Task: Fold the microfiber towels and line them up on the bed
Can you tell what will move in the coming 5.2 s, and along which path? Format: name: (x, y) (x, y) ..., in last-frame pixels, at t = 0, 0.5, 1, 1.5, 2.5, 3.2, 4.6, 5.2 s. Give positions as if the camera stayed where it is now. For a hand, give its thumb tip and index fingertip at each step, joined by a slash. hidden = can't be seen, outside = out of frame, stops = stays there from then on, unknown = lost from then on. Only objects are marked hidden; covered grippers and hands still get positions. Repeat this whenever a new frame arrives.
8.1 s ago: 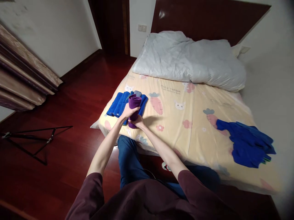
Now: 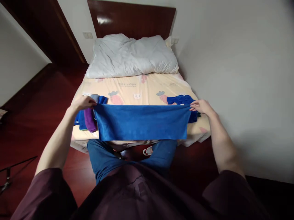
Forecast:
light blue microfiber towel: (143, 122) (140, 99) (141, 114) (141, 118) stops
left hand: (95, 103)/(95, 104) (97, 107)/(100, 104) (106, 129)/(107, 127) (109, 132)/(112, 129) (135, 121)/(134, 115) (125, 121)/(123, 115) (120, 121)/(116, 116) (131, 111)/(130, 107)
right hand: (191, 106)/(189, 105) (187, 104)/(185, 102) (176, 125)/(173, 124) (176, 128)/(173, 127) (135, 119)/(135, 115) (152, 119)/(153, 115) (169, 120)/(172, 116) (141, 112)/(142, 107)

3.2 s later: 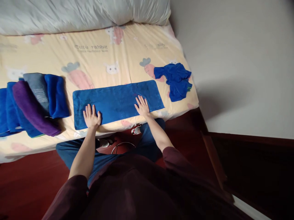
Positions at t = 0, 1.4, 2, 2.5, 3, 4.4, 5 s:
left hand: (100, 113)/(94, 105) (93, 114)/(85, 108) (106, 97)/(102, 90) (85, 95)/(79, 89) (80, 97)/(83, 100) (86, 126)/(80, 116) (95, 156)/(99, 152)
right hand: (136, 104)/(136, 97) (155, 101)/(159, 96) (121, 96)/(120, 88) (145, 85)/(148, 79) (150, 84)/(153, 78) (156, 105)/(158, 99) (143, 129)/(141, 125)

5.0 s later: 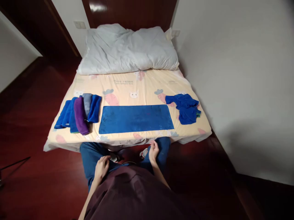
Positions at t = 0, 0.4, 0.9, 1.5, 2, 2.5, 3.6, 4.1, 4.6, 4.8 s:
light blue microfiber towel: (136, 119) (136, 119) (136, 119) (136, 119) (136, 118) (136, 118) (135, 117) (134, 118) (139, 96) (138, 97)
left hand: (108, 158)/(111, 156) (116, 160)/(119, 160) (117, 160)/(120, 160) (132, 116)/(135, 117) (136, 107)/(137, 106) (137, 105)/(137, 104) (136, 101)/(137, 99) (132, 92)/(133, 90) (115, 67)/(114, 65) (106, 64)/(106, 63)
right hand: (153, 142)/(152, 140) (141, 136)/(141, 136) (139, 131)/(138, 131) (139, 130)/(138, 131) (139, 131)/(137, 131) (139, 131)/(138, 131) (140, 131)/(139, 133) (153, 127)/(151, 125) (175, 89)/(178, 85) (176, 80)/(176, 77)

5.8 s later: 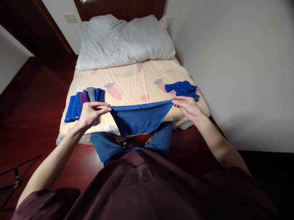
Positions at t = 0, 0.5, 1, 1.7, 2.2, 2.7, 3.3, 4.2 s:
light blue microfiber towel: (140, 119) (135, 96) (133, 103) (134, 109) (134, 113) stops
left hand: (112, 109)/(109, 105) (117, 80)/(113, 77) (119, 114)/(117, 112) (119, 124)/(117, 120) (120, 129)/(118, 126) unknown
right hand: (172, 102)/(173, 98) (156, 77)/(158, 78) (150, 111)/(151, 112) (149, 120)/(151, 119) (150, 125)/(152, 124) (148, 115)/(151, 113) (141, 99)/(143, 98) (142, 96)/(141, 96)

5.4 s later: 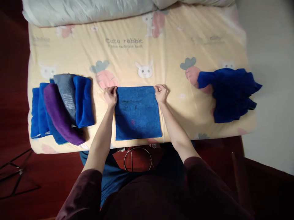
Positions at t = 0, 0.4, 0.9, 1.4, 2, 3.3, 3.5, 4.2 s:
left hand: (115, 87)/(116, 88) (117, 87)/(119, 87) (117, 86)/(118, 86) (116, 86)/(117, 87) (115, 86)/(117, 86) (125, 110)/(121, 100) stops
right hand: (155, 86)/(154, 87) (156, 84)/(156, 84) (157, 83)/(157, 85) (136, 97)/(136, 88) (146, 94)/(150, 85) (147, 94)/(150, 84) (147, 93)/(151, 84) (145, 109)/(149, 99)

